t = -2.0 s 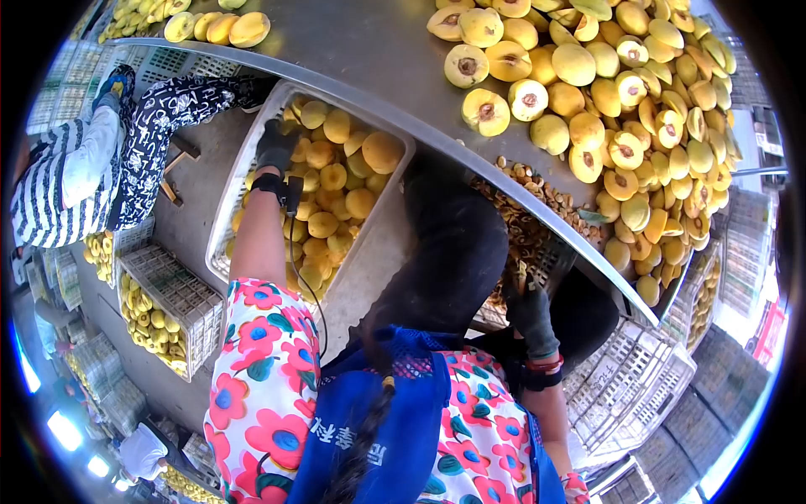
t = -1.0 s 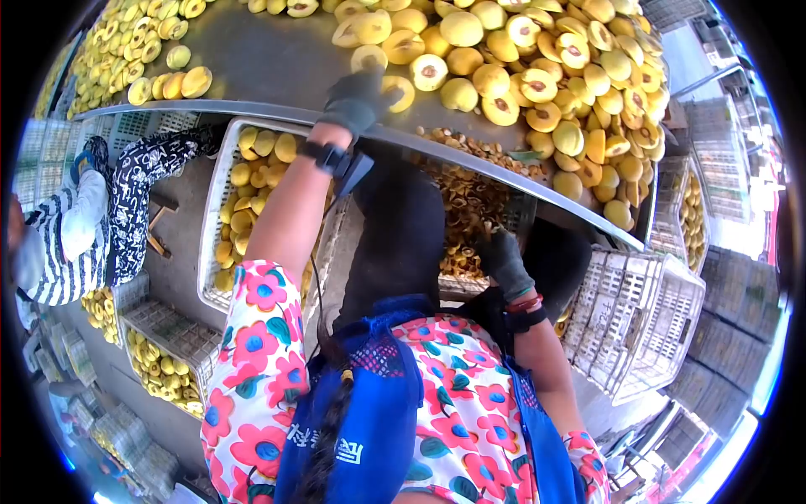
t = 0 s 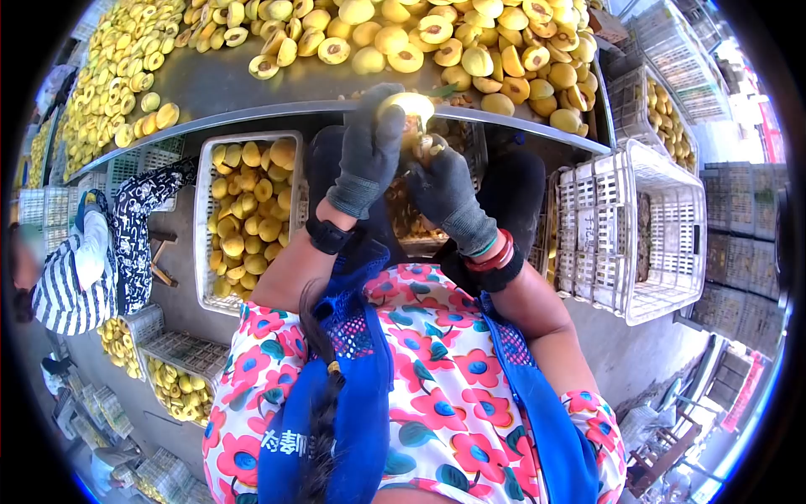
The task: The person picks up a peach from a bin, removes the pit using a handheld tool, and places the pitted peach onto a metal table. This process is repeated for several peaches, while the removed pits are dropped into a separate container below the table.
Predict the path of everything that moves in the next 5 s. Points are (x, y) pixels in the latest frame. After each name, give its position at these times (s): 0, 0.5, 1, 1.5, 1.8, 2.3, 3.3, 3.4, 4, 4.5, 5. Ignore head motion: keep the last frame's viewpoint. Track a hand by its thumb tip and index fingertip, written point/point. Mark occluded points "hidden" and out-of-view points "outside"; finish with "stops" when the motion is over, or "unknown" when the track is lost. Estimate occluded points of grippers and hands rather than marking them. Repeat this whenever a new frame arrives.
wooden-handled pitting tool: (424, 146) (421, 157) (425, 181) (433, 171) (384, 164) (412, 164) (412, 172) (407, 169) (399, 123) (459, 132) (450, 147)
yellow peach half: (408, 111) (411, 121) (422, 141) (304, 118) (324, 131) (256, 137) hidden hidden hidden hidden hidden
yellow peach half: (263, 67) (263, 67) (263, 67) (263, 67) (263, 67) (263, 67) (263, 67) (263, 67) (311, 77) (414, 126) (402, 116)
left hand: (398, 110)/(398, 94) (404, 124)/(401, 105) (412, 139)/(420, 118) (273, 115)/(288, 108) (295, 127)/(301, 110) (228, 139)/(235, 129) (201, 106)/(192, 101) (232, 72)/(223, 68) (316, 76)/(319, 68) (426, 135)/(406, 97) (401, 129)/(384, 91)
right hand: (408, 165)/(412, 151) (404, 176)/(400, 173) (415, 193)/(413, 201) (424, 181)/(426, 191) (376, 175)/(380, 163) (408, 171)/(412, 169) (406, 181)/(411, 176) (402, 179)/(404, 173) (372, 138)/(381, 130) (425, 138)/(440, 123) (422, 161)/(433, 146)

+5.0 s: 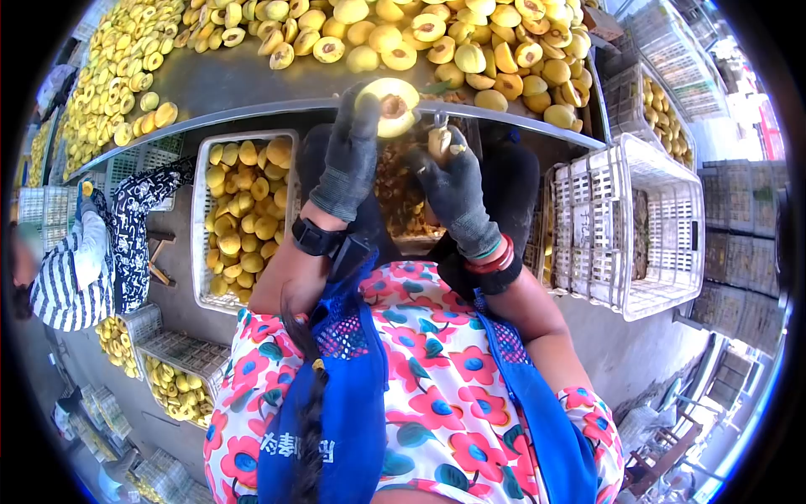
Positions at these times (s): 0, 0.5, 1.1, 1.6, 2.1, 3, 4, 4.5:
wooden-handled pitting tool: (440, 140) (454, 134) (427, 155) (423, 159) (413, 173) (409, 166) (406, 173) (409, 184)
yellow peach half: (389, 107) (402, 119) (415, 120) (410, 124) (410, 134) (408, 133) (408, 142) (410, 149)
left hand: (389, 120)/(373, 84) (406, 123)/(394, 94) (403, 128)/(402, 94) (404, 145)/(400, 101) (392, 120)/(410, 113) (387, 122)/(405, 111) (398, 136)/(411, 120) (399, 139)/(414, 125)
right hand: (412, 154)/(423, 139) (426, 149)/(436, 135) (406, 170)/(415, 155) (402, 181)/(399, 167) (398, 195)/(387, 188) (399, 191)/(391, 178) (393, 202)/(391, 199) (398, 213)/(394, 210)

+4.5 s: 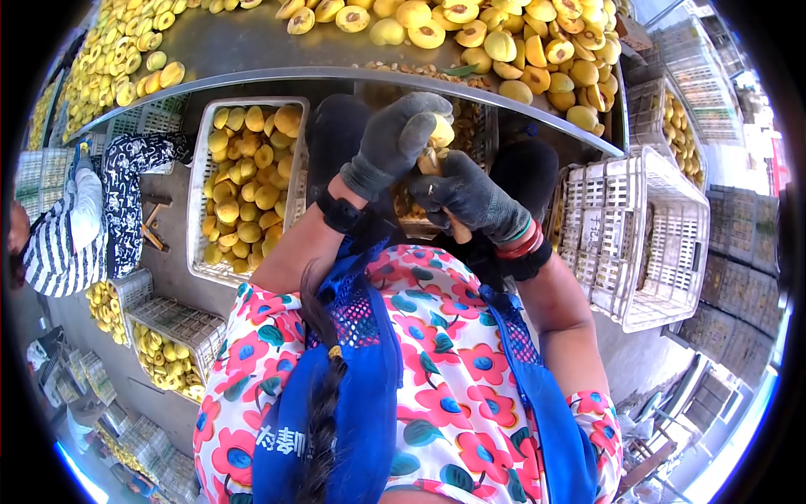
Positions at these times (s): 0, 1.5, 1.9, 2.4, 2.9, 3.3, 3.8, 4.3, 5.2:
wooden-handled pitting tool: (432, 168) (425, 160) (447, 156) (427, 165) (423, 172) (419, 165) (428, 156) (423, 123) (438, 146)
yellow peach half: (440, 131) (427, 115) (292, 95) hidden hidden hidden hidden hidden hidden
yellow peach half: (301, 20) (301, 20) (301, 20) (301, 20) (301, 20) (301, 20) (331, 26) (389, 82) (432, 105)
left hand: (430, 120)/(444, 107) (398, 64)/(442, 93) (285, 84)/(290, 72) (238, 135)/(219, 138) (253, 140)/(231, 130) (262, 39)/(248, 34) (339, 24)/(316, 18) (387, 68)/(397, 54) (433, 110)/(431, 81)
right hand: (417, 197)/(412, 193) (410, 187)/(403, 179) (430, 168)/(430, 173) (415, 177)/(421, 188) (413, 187)/(419, 185) (410, 180)/(417, 170) (418, 171)/(423, 167) (404, 142)/(408, 129) (419, 169)/(414, 166)

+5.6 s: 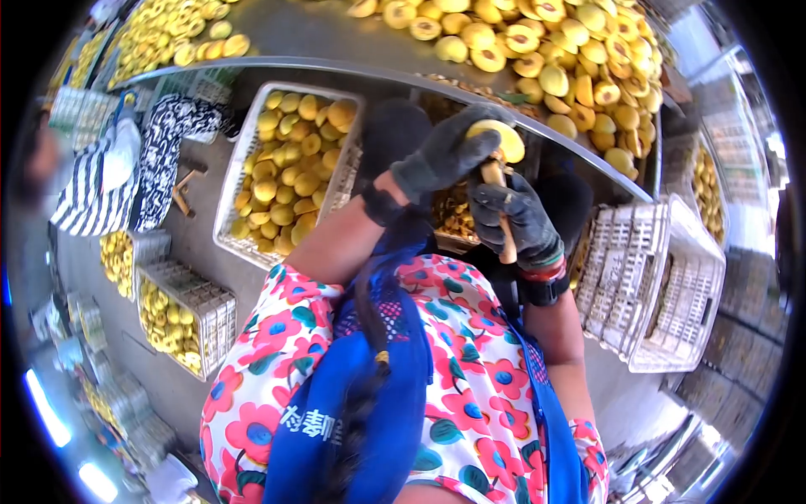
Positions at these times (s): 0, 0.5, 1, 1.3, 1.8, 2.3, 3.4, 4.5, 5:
wooden-handled pitting tool: (495, 179) (489, 166) (479, 172) (477, 168) (478, 168) (479, 170) (502, 149) (494, 168) (482, 179)
yellow peach half: (496, 140) (364, 82) hidden hidden hidden hidden hidden hidden hidden
yellow peach half: (399, 14) (399, 14) (399, 14) (399, 14) (399, 14) (401, 26) (498, 119) (503, 135) (496, 148)
left hand: (499, 140)/(509, 123) (348, 71)/(361, 62) (308, 124)/(289, 115) (320, 130)/(304, 115) (389, 6)/outside (403, 31)/(392, 10) (485, 115)/(492, 94) (491, 116)/(492, 113) (490, 121)/(494, 124)
right hand: (502, 194)/(481, 195) (476, 176)/(471, 180) (467, 181)/(466, 193) (465, 181)/(466, 188) (463, 177)/(466, 186) (466, 182)/(470, 184) (480, 162)/(499, 148) (474, 182)/(469, 187) (460, 197)/(456, 202)

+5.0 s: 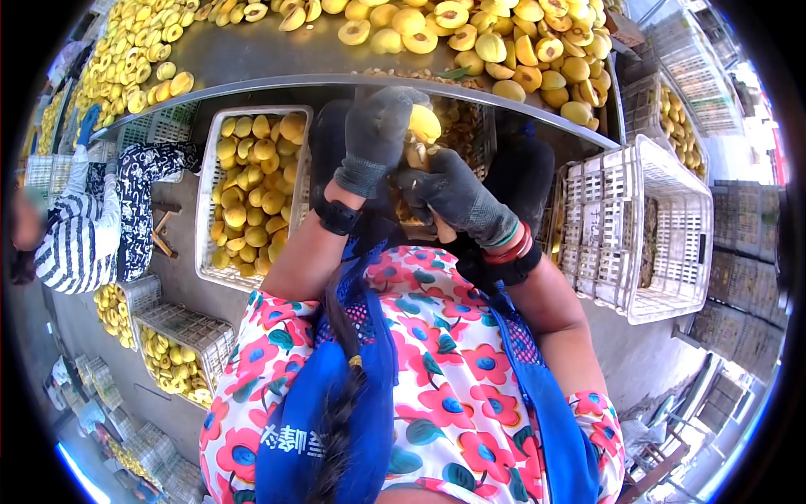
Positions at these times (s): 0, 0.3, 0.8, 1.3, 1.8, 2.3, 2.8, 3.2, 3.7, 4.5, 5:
wooden-handled pitting tool: (418, 157) (417, 165) (409, 176) (406, 156) (431, 140) (427, 149) (425, 156) (429, 152) (438, 147) (424, 134) (431, 136)
yellow peach half: (423, 123) (424, 131) (423, 145) (415, 118) (326, 94) hidden hidden hidden hidden hidden hidden
yellow peach half: (354, 31) (354, 31) (354, 31) (354, 31) (354, 31) (354, 31) (354, 31) (354, 31) (358, 44) (400, 99) (405, 102)
left hand: (407, 98)/(420, 101) (414, 109)/(424, 105) (417, 121)/(431, 121) (388, 77)/(418, 92) (309, 85)/(312, 73) (265, 156)/(252, 151) (287, 162)/(273, 147) (300, 56)/(292, 44) (364, 42)/(345, 32) (392, 92)/(392, 80) (393, 97)/(396, 81)
right hand: (398, 180)/(397, 187) (400, 191)/(394, 191) (397, 194)/(395, 201) (384, 170)/(382, 162) (420, 152)/(418, 157) (413, 160)/(413, 160) (414, 170)/(415, 174) (415, 166)/(418, 167) (427, 166)/(428, 163) (406, 147)/(403, 136) (416, 155)/(409, 133)

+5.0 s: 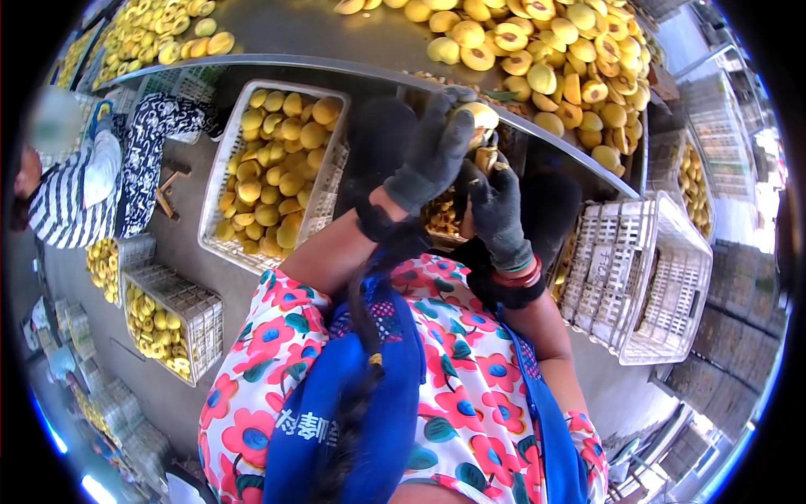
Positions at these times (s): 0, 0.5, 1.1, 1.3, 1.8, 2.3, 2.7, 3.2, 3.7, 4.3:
wooden-handled pitting tool: (486, 159) (487, 157) (474, 159) (475, 160) (472, 178) (462, 169) (471, 168) (471, 170) (487, 160) (479, 160)
yellow peach half: (476, 122) (471, 118) (474, 126) (475, 126) (484, 148) (476, 134) (295, 91) hidden hidden hidden
left hand: (470, 116)/(470, 99) (465, 122)/(469, 98) (459, 114)/(473, 105) (460, 116)/(471, 103) (478, 135)/(494, 133) (467, 107)/(476, 114) (293, 85)/(282, 76) (287, 119)/(268, 109) (269, 128)/(253, 117) (428, 36)/(423, 23)
right hand: (468, 174)/(465, 150) (466, 173)/(464, 151) (458, 180)/(453, 162) (455, 179)/(450, 163) (458, 199)/(453, 189) (451, 191)/(453, 198) (458, 179)/(456, 184) (458, 181)/(459, 188) (465, 161)/(468, 154) (467, 165)/(476, 149)

